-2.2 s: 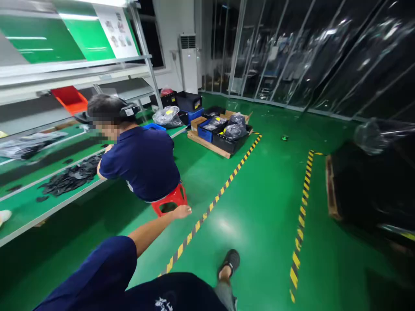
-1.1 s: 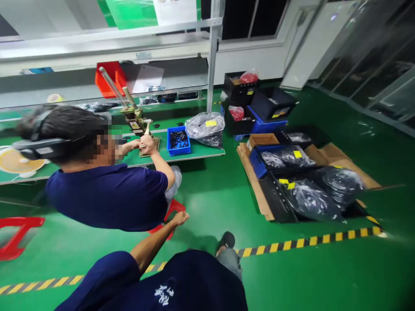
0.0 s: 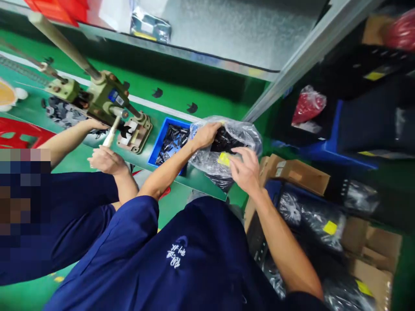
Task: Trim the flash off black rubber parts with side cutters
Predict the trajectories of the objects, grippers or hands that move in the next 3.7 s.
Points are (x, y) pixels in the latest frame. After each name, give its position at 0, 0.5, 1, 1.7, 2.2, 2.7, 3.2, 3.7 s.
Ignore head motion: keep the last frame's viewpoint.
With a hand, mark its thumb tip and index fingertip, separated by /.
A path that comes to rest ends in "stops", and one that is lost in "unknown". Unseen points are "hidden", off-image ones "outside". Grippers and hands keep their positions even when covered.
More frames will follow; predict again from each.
bunch of small black sticks: hidden hidden hidden hidden (221, 144) (216, 142) (147, 243) outside
left hand: (214, 130)/(222, 124) (209, 137)/(215, 128) (211, 148)/(212, 140) (223, 151)/(217, 139) (214, 136)/(214, 138) (208, 138)/(209, 139) (130, 239)/(144, 237) outside
right hand: (230, 158)/(225, 157) (217, 148)/(220, 137) (217, 144)/(215, 145) (225, 140)/(223, 143) (225, 135)/(223, 138) (221, 139)/(219, 139) (138, 252)/(144, 238) outside

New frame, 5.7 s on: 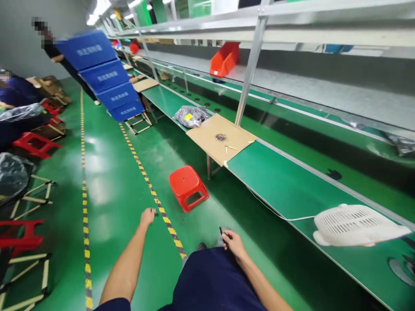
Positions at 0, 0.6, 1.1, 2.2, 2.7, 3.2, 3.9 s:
bunch of small black sticks: (222, 234) (250, 168) (255, 167) (252, 160) stops
black smartphone: hidden hidden hidden hidden hidden (195, 164) (204, 181)
left hand: (165, 189)/(162, 186) (243, 162)/(241, 165) (255, 164)/(256, 164) unknown
right hand: (218, 230)/(218, 233) (253, 165)/(251, 166) (259, 167)/(261, 164) (213, 175)/(216, 176) (209, 191)/(214, 194) (199, 165)/(199, 166) (206, 185)/(206, 177)

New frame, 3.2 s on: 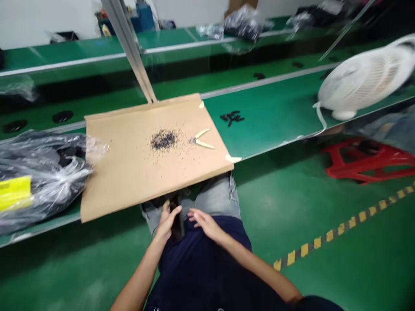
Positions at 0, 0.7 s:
black smartphone: (176, 219) (228, 216)
left hand: (181, 200)/(175, 197) (222, 205)/(222, 190)
right hand: (192, 215)/(187, 213) (236, 213)/(223, 209)

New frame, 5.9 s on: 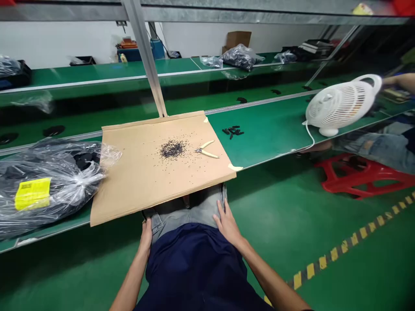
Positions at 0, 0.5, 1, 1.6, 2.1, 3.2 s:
round black rubber part: hidden hidden hidden (145, 138) (164, 142) (163, 145)
left hand: (153, 215)/(154, 214) (155, 226)/(161, 216) (79, 147)/(82, 153) (137, 131)/(136, 130) (164, 139)/(161, 136) (168, 141)/(164, 137)
right hand: (215, 214)/(214, 202) (223, 131)/(225, 129) unknown

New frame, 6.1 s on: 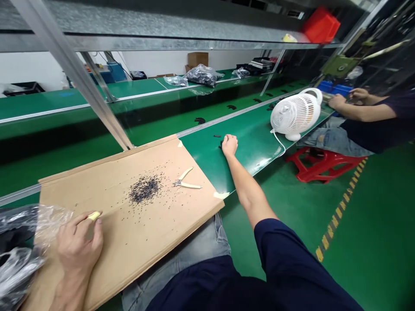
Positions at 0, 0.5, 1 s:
left hand: (99, 220)/(101, 216) (101, 218)/(102, 209) (149, 181)/(157, 171)
right hand: (219, 138)/(224, 136) (211, 138)/(215, 133) (222, 144)/(224, 139)

